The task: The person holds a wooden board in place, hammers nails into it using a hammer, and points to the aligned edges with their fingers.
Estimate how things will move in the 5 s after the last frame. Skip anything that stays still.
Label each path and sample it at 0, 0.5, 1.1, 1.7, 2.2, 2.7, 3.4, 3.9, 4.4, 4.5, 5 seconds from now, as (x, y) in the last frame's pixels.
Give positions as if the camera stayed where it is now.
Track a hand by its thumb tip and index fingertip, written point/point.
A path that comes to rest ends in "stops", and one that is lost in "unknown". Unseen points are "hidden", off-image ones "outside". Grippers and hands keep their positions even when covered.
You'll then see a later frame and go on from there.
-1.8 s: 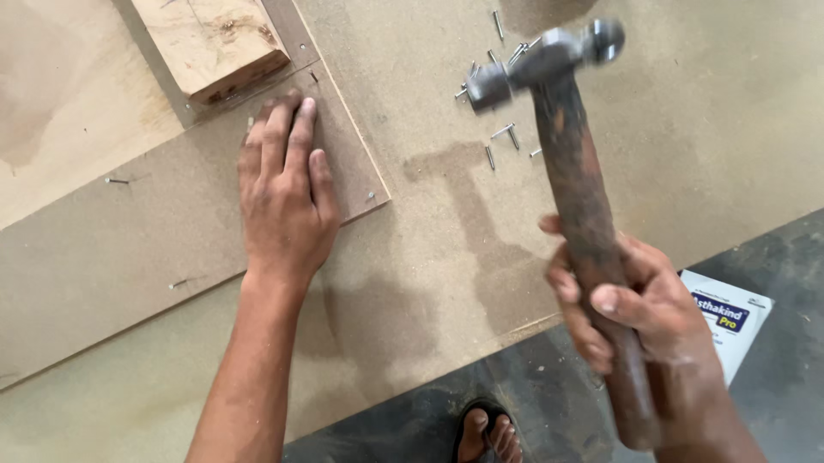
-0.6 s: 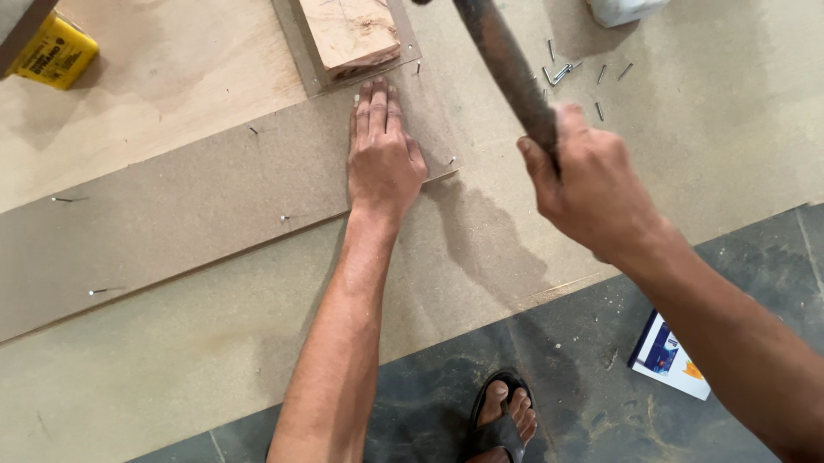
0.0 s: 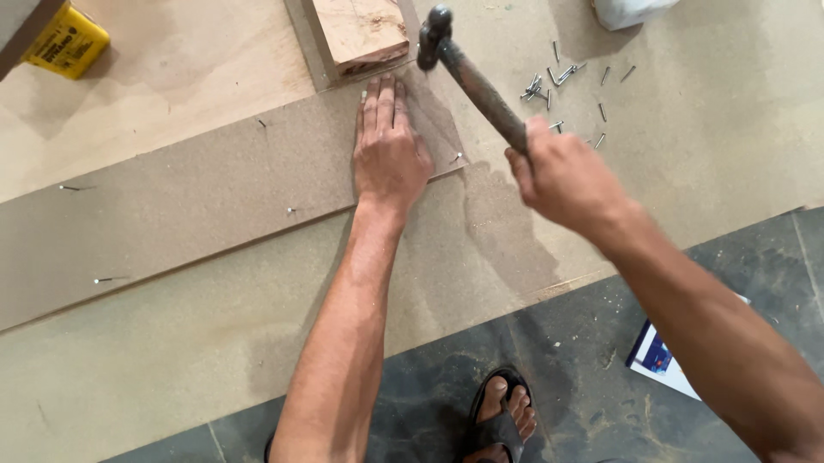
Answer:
ball-peen hammer with wooden handle: (489, 103) (511, 79) (662, 73) (513, 81) (510, 88) (506, 156) (526, 153) (523, 161) (523, 162) (521, 162) (529, 168)
left hand: (402, 130)/(393, 90) (405, 128)/(393, 88) (407, 123)/(397, 82) (409, 125)/(396, 84) (405, 123)/(393, 84) (419, 110)/(410, 79) (359, 125)/(346, 89) (350, 109)/(298, 68) (368, 90)/(354, 40) (367, 101)/(346, 54) (477, 196)/(464, 134)
right hand: (512, 154)/(526, 156) (530, 138)/(539, 137) (620, 102)/(625, 85) (514, 135)/(529, 130) (508, 138)/(528, 127) (494, 194)/(500, 208) (511, 190)/(516, 203) (504, 193)/(509, 202) (504, 202)/(510, 213) (506, 201)/(511, 213) (512, 209)/(508, 206)

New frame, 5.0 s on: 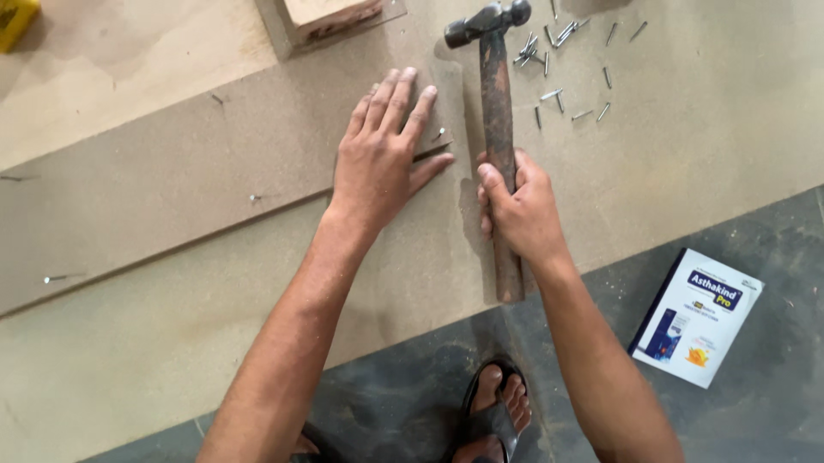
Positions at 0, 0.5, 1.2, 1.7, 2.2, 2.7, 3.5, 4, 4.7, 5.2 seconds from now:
ball-peen hammer with wooden handle: (498, 122) (501, 131) (524, 107) (534, 140) (533, 136) (532, 131) (570, 107) (550, 142) (516, 142) (580, 100)
left hand: (448, 157)/(428, 91) (389, 50)/(396, 61) (386, 173)/(373, 128) (390, 157)/(347, 98) (396, 158)/(347, 97) (398, 156)/(359, 92) (401, 141)/(364, 78) (428, 110)/(430, 110) (386, 162)/(346, 99) (389, 159)/(352, 97)
right hand: (483, 166)/(480, 165) (482, 184)/(479, 180) (501, 153)/(500, 150) (542, 192)/(552, 182) (547, 192)/(564, 155) (548, 181)/(561, 160) (562, 167)/(574, 161) (549, 196)/(557, 194) (534, 201)/(547, 194) (557, 185)/(579, 177)

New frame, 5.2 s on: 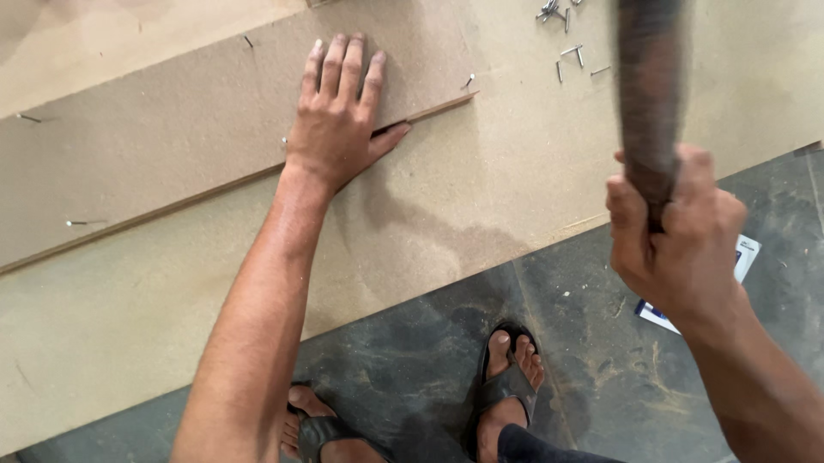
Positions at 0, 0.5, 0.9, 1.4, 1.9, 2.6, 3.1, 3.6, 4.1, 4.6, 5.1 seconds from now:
ball-peen hammer with wooden handle: (650, 90) (575, 115) (528, 123) (558, 130) (539, 127) (542, 118) (553, 129) (540, 112) (541, 163) (506, 182) (535, 183)
left hand: (406, 130)/(378, 55) (401, 123)/(368, 54) (390, 117)/(357, 49) (372, 125)/(349, 54) (406, 106)/(378, 28) (474, 224)/(462, 178) (476, 219)/(467, 176) (474, 212)/(463, 166) (335, 169)/(278, 121) (294, 159)/(254, 101) (383, 101)/(305, 39)
right hand: (610, 178)/(631, 172) (574, 175)/(589, 164) (532, 177)/(559, 164) (546, 180)/(571, 163) (548, 190)/(560, 186) (544, 197)/(566, 192) (557, 180)/(566, 176) (539, 173)/(556, 168) (522, 226)/(523, 202) (497, 241)/(499, 222) (513, 243)/(515, 226)

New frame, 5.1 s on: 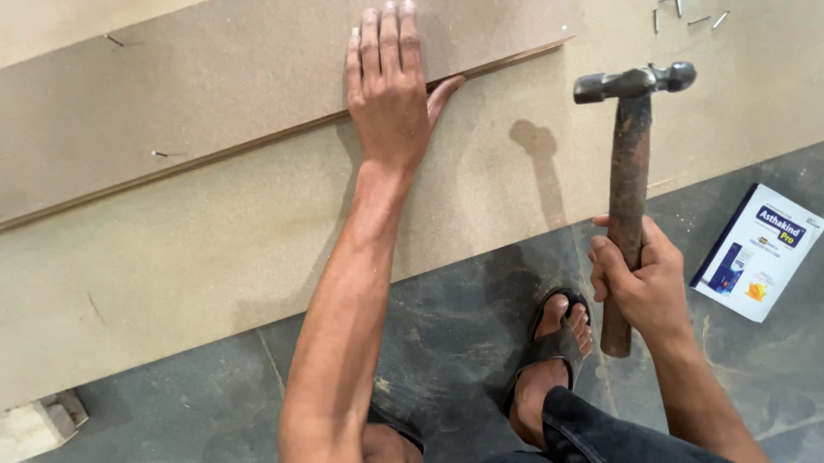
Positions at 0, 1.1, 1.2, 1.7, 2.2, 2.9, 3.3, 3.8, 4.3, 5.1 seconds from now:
ball-peen hammer with wooden handle: (628, 183) (665, 193) (663, 193) (603, 178) (538, 134) (535, 89) (565, 82) (519, 113) (512, 102) (498, 114)
left hand: (467, 81)/(405, 8) (368, 113)/(351, 47) (358, 115)/(354, 62) (427, 112)/(393, 38) (427, 111)/(389, 37) (421, 103)/(386, 24) (420, 98)/(384, 19) (422, 96)/(388, 17) (421, 101)/(385, 24) (421, 99)/(373, 25)
right hand: (596, 243)/(597, 225) (629, 246)/(633, 233) (632, 245)/(634, 232) (589, 235)/(589, 218) (559, 190)/(569, 165) (538, 166)/(557, 156) (542, 167)/(564, 160) (528, 164)/(547, 146) (529, 179)/(544, 169) (516, 149)/(539, 132)

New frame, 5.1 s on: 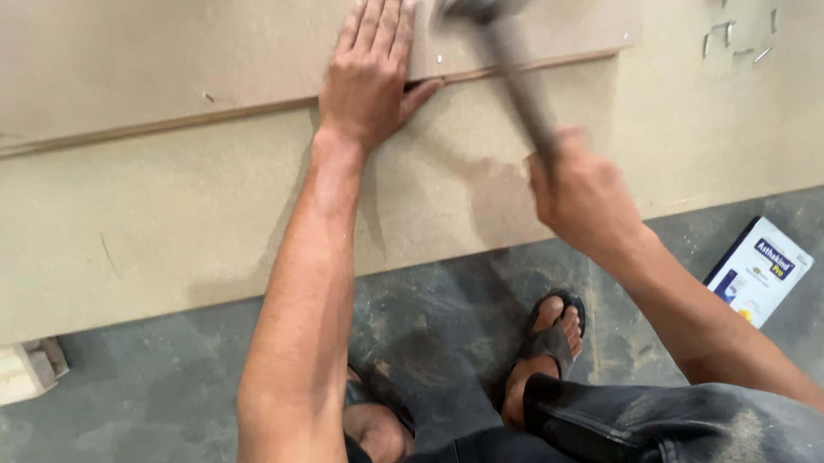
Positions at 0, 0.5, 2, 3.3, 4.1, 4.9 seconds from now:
ball-peen hammer with wooden handle: (525, 105) (516, 96) (494, 165) (476, 188) (597, 158) (566, 121)
left hand: (439, 85)/(404, 2) (436, 84)/outside outside outside (440, 55)/(429, 27) (319, 134)/(254, 46)
right hand: (540, 141)/(561, 128) (516, 168)/(534, 152) (510, 189)/(515, 209) (486, 207)/(499, 227) (593, 204)/(588, 176) (561, 175)/(565, 170)

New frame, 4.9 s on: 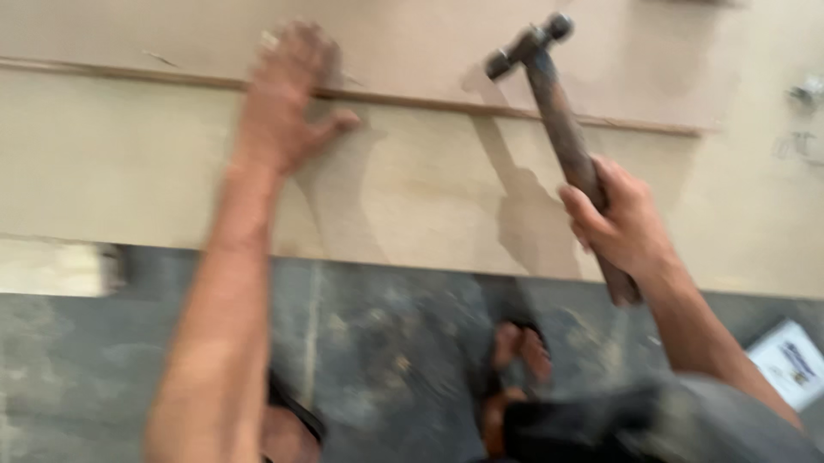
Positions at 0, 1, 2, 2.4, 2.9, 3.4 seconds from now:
ball-peen hammer with wooden handle: (566, 139) (462, 111) (434, 105) (441, 101) (438, 91) (499, 79)
left hand: (352, 121)/(312, 39) (382, 86)/outside (377, 80)/outside (359, 80)/(351, 0) (360, 67)/outside (356, 65)/outside
right hand: (556, 187)/(561, 185) (464, 169)/(482, 138) (452, 157)/(475, 155) (461, 163)/(480, 168) (443, 130)/(468, 120) (449, 131)/(470, 126)

